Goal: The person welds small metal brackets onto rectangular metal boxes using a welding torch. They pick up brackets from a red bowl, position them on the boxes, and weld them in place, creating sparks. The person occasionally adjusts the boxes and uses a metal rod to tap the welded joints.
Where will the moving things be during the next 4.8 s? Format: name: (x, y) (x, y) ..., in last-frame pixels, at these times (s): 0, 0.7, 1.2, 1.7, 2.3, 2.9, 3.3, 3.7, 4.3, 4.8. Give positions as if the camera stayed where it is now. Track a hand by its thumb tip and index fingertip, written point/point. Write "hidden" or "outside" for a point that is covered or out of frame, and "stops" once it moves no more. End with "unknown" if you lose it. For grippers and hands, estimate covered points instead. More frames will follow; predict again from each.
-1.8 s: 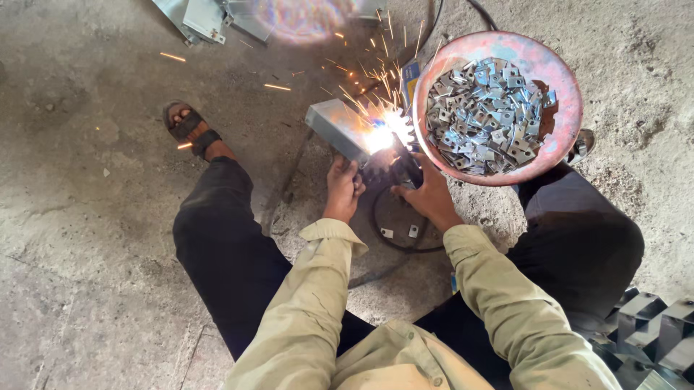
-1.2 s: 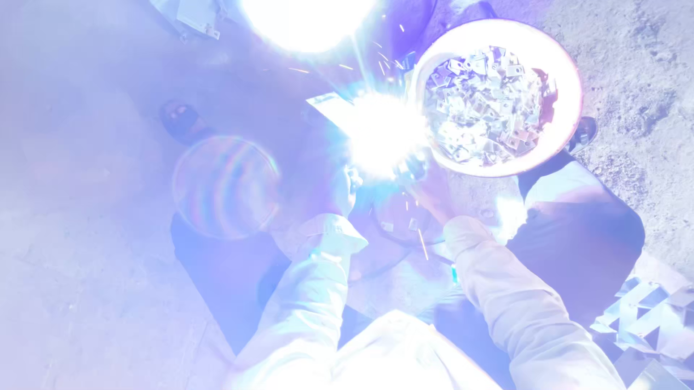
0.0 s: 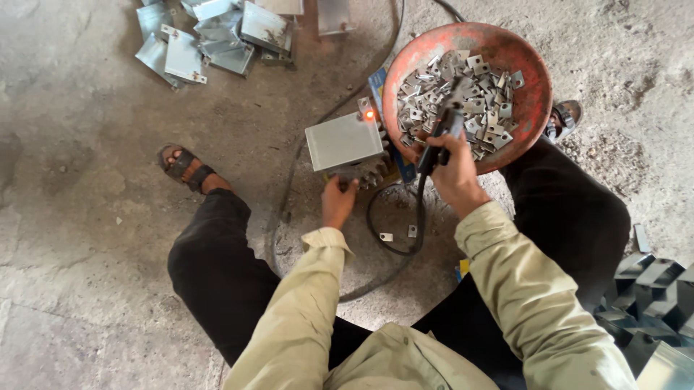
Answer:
black welding electrode holder: (447, 128) (403, 166) (455, 125) (466, 123) (471, 115) (437, 152) (424, 152) (405, 150) stops
long thin welding rod: hidden hidden hidden hidden hidden (388, 179) (303, 172) (308, 166) (293, 171) (294, 168)
left hand: (353, 180)/(347, 181) (300, 220)/(296, 222) (401, 205)/(402, 196) (407, 206)/(408, 202) (396, 240)/(404, 240) (379, 214)/(380, 209) (320, 162)/(327, 148) (327, 157)/(323, 152) (321, 155)/(312, 148) (321, 155)/(311, 143)
right hand: (433, 142)/(439, 124) (414, 180)/(409, 144) (439, 146)/(457, 109) (449, 137)/(462, 110) (457, 137)/(454, 130) (431, 161)/(426, 158) (422, 172)/(407, 156) (408, 172)/(392, 160) (405, 175)/(396, 163) (403, 172)/(398, 162)

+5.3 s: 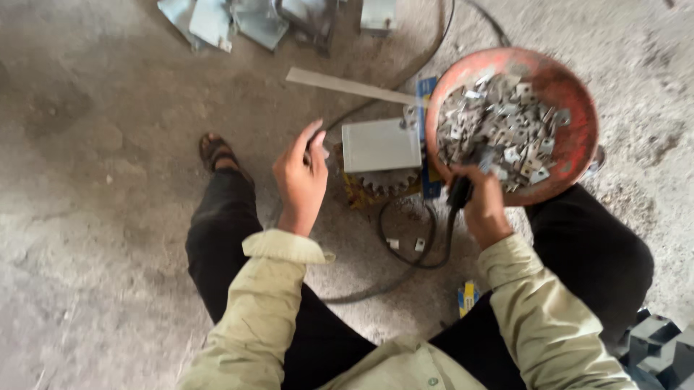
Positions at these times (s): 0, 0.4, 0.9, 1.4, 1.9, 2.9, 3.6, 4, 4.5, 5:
black welding electrode holder: (470, 175) (503, 156) (458, 171) (445, 174) (440, 175) (501, 243) (541, 228) (528, 238) (504, 243) (505, 243)
long thin welding rod: (374, 92) (360, 115) (342, 144) (319, 157) (314, 158) (463, 171) (485, 159) (484, 163) (468, 169) (468, 170)
small metal bracket with hole: (310, 157) (311, 164) hidden hidden hidden (323, 154) (325, 153) (343, 160) (351, 163) (359, 171)
left hand: (321, 132)/(320, 117) (329, 144)/(319, 123) (360, 159)/(350, 120) (334, 159)/(347, 141) (331, 160)/(343, 142) (338, 155)/(327, 135) (335, 155)/(332, 141) (349, 159)/(340, 147) (355, 161)/(351, 156) (370, 174)/(366, 175)
right hand: (464, 172)/(458, 166) (496, 159)/(492, 151) (442, 192)/(445, 179) (438, 201)/(428, 185) (434, 203)/(424, 186) (468, 253)/(523, 228) (503, 236)/(541, 222) (491, 246)/(543, 222) (475, 249)/(523, 225) (474, 251)/(524, 227)

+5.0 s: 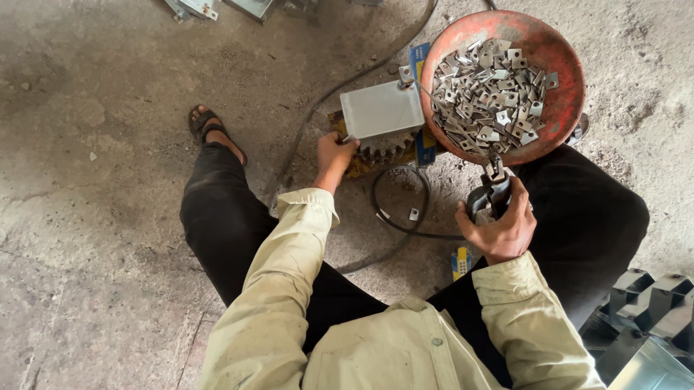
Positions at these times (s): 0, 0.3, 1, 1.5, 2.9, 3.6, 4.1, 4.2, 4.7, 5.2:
black welding electrode holder: (491, 193) (491, 189) (493, 190) (489, 190) (491, 188) (491, 183) (513, 186) (524, 186) (494, 218) (486, 222)
long thin welding rod: (455, 124) (456, 118) (457, 120) (454, 118) (460, 114) (460, 118) (479, 106) (491, 105) (430, 148) (422, 158)
small metal bracket with hole: (346, 139) (349, 134) (351, 135) (348, 144) (366, 143) (362, 139) (364, 143) (363, 143) (354, 146) (355, 143)
left hand: (357, 141)/(353, 142) (357, 136)/(353, 136) (354, 136)/(353, 135) (353, 148)/(343, 132) (363, 148)/(366, 151) (362, 146)/(364, 153) (361, 147)/(364, 155) (360, 148)/(362, 154) (350, 148)/(350, 152) (351, 146)/(354, 153)
right hand: (463, 203)/(510, 175) (461, 199)/(510, 171) (462, 198)/(512, 169) (458, 199)/(507, 171) (458, 198)/(479, 182) (459, 197)/(505, 164) (477, 196)/(525, 168) (486, 199)/(543, 171) (461, 239)/(518, 206) (455, 242)/(509, 206)

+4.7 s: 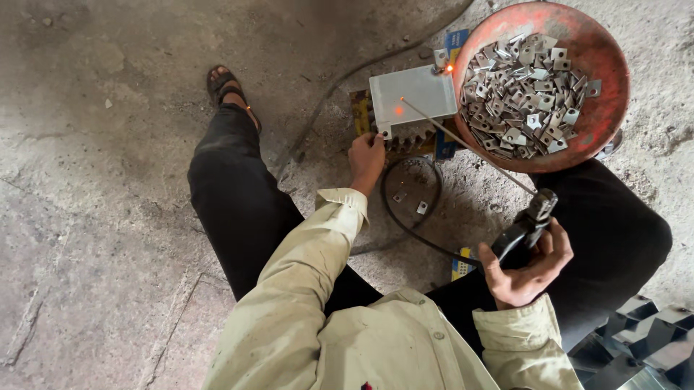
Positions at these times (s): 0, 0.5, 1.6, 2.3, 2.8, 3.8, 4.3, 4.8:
black welding electrode holder: (524, 232) (514, 234) (510, 223) (488, 237) (535, 233) (579, 238) (508, 239) (493, 230)
rectangular metal box with welded bracket: (413, 95) (413, 95) (413, 95) (413, 95) (413, 95) (402, 119) (393, 94) (393, 95)
long thin welding rod: (470, 147) (459, 157) (455, 153) (437, 163) (491, 138) (566, 156) (480, 155) (463, 153)
small metal bracket with hole: (384, 131) (386, 129) (379, 127) (380, 128) (383, 125) (423, 166) (437, 114) (437, 116)
left hand: (379, 132)/(379, 137) (382, 131)/(383, 139) (378, 130)/(378, 131) (377, 131)/(376, 130) (381, 127)/(375, 132) (367, 130)/(379, 127) (383, 124)/(387, 120) (386, 126)/(389, 118)
right hand: (484, 247)/(552, 224) (478, 249)/(542, 222) (474, 240)/(535, 211) (458, 245)/(458, 251) (492, 244)/(568, 230) (528, 240)/(604, 241) (471, 252)/(542, 227) (461, 245)/(521, 215)

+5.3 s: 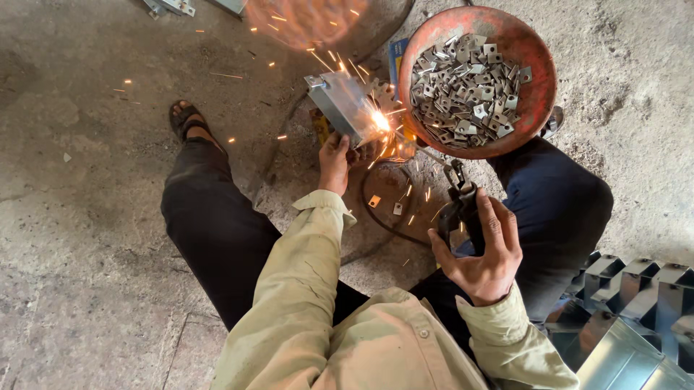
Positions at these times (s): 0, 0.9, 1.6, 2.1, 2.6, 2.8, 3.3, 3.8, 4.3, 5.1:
black welding electrode holder: (461, 208) (463, 208) (553, 140) (557, 136) (573, 136) (597, 138) (614, 140) (565, 144) (532, 122) (355, 134)
rectangular metal box with welded bracket: (344, 107) (343, 102) (343, 111) (340, 100) outside hidden hidden hidden hidden hidden
long thin welding rod: (420, 147) (423, 149) (516, 48) (545, 66) (534, 54) (569, 48) (619, 27) (606, 55) outside (323, 54)
small metal bracket with hole: hidden hidden (391, 125) (384, 111) (364, 8) hidden hidden hidden hidden hidden
left hand: (346, 136)/(350, 133) (349, 136)/(351, 133) (344, 141)/(345, 143) (333, 133)/(334, 132) (292, 18)/(282, 3) outside (464, 175)/(469, 166) (634, 299)/(657, 296) (642, 341)/outside (377, 156)/(366, 143)
right hand: (436, 231)/(483, 190) (438, 229)/(484, 189) (502, 159)/(588, 137) (519, 145)/(584, 132) (536, 143)/(601, 131) (565, 141)/(622, 135) (608, 136)/(642, 133) (584, 140)/(578, 131) (539, 124)/(545, 110) (632, 283)/(660, 288)

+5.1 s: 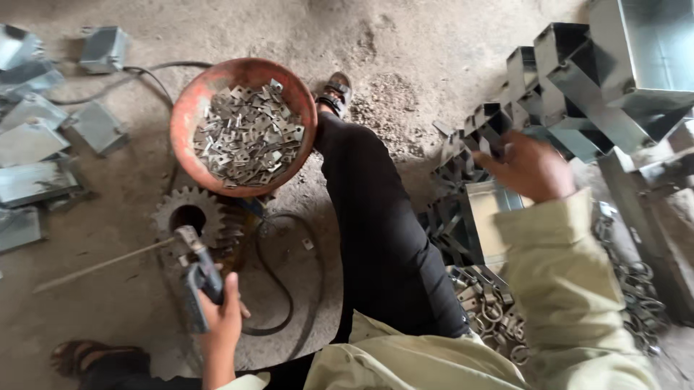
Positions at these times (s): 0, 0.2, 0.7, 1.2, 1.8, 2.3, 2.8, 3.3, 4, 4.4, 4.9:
black welding electrode holder: (200, 276) (193, 282) (189, 284) (197, 296) (181, 297) (174, 302) (171, 301) (201, 279) (306, 117) (301, 117) (279, 131)
long thin welding rod: (105, 264) (86, 270) (72, 272) (81, 294) (73, 315) (70, 327) (70, 325) (105, 289) (194, 143) (245, 60) hidden
open rectangular metal box: hidden hidden (497, 215) (224, 142) (246, 152) (227, 144) (207, 207) (201, 223) stops
open rectangular metal box: hidden hidden (493, 158) (243, 93) (251, 109) stops
small metal bracket with hole: hidden hidden hidden hidden hidden hidden hidden hidden hidden (259, 171) (252, 211)
left hand: (231, 273)/(219, 268) (224, 280)/(209, 270) (216, 285)/(198, 275) (217, 293)/(199, 284) (203, 292)/(189, 289) (196, 296)/(180, 292) (195, 293)/(178, 289) (223, 276)/(202, 274) (266, 165)/(247, 144) (270, 179)/(270, 176) (243, 219)/(246, 215)
right hand: (479, 167)/(499, 150) (493, 239)/(466, 201) (492, 221)/(509, 152) (243, 166)/(216, 126) (241, 143)/(245, 140) (245, 146)/(238, 142) (229, 215)/(230, 212) (233, 238)/(235, 246) (306, 93)/(298, 106) (293, 99)/(291, 108) (273, 149)/(268, 122)

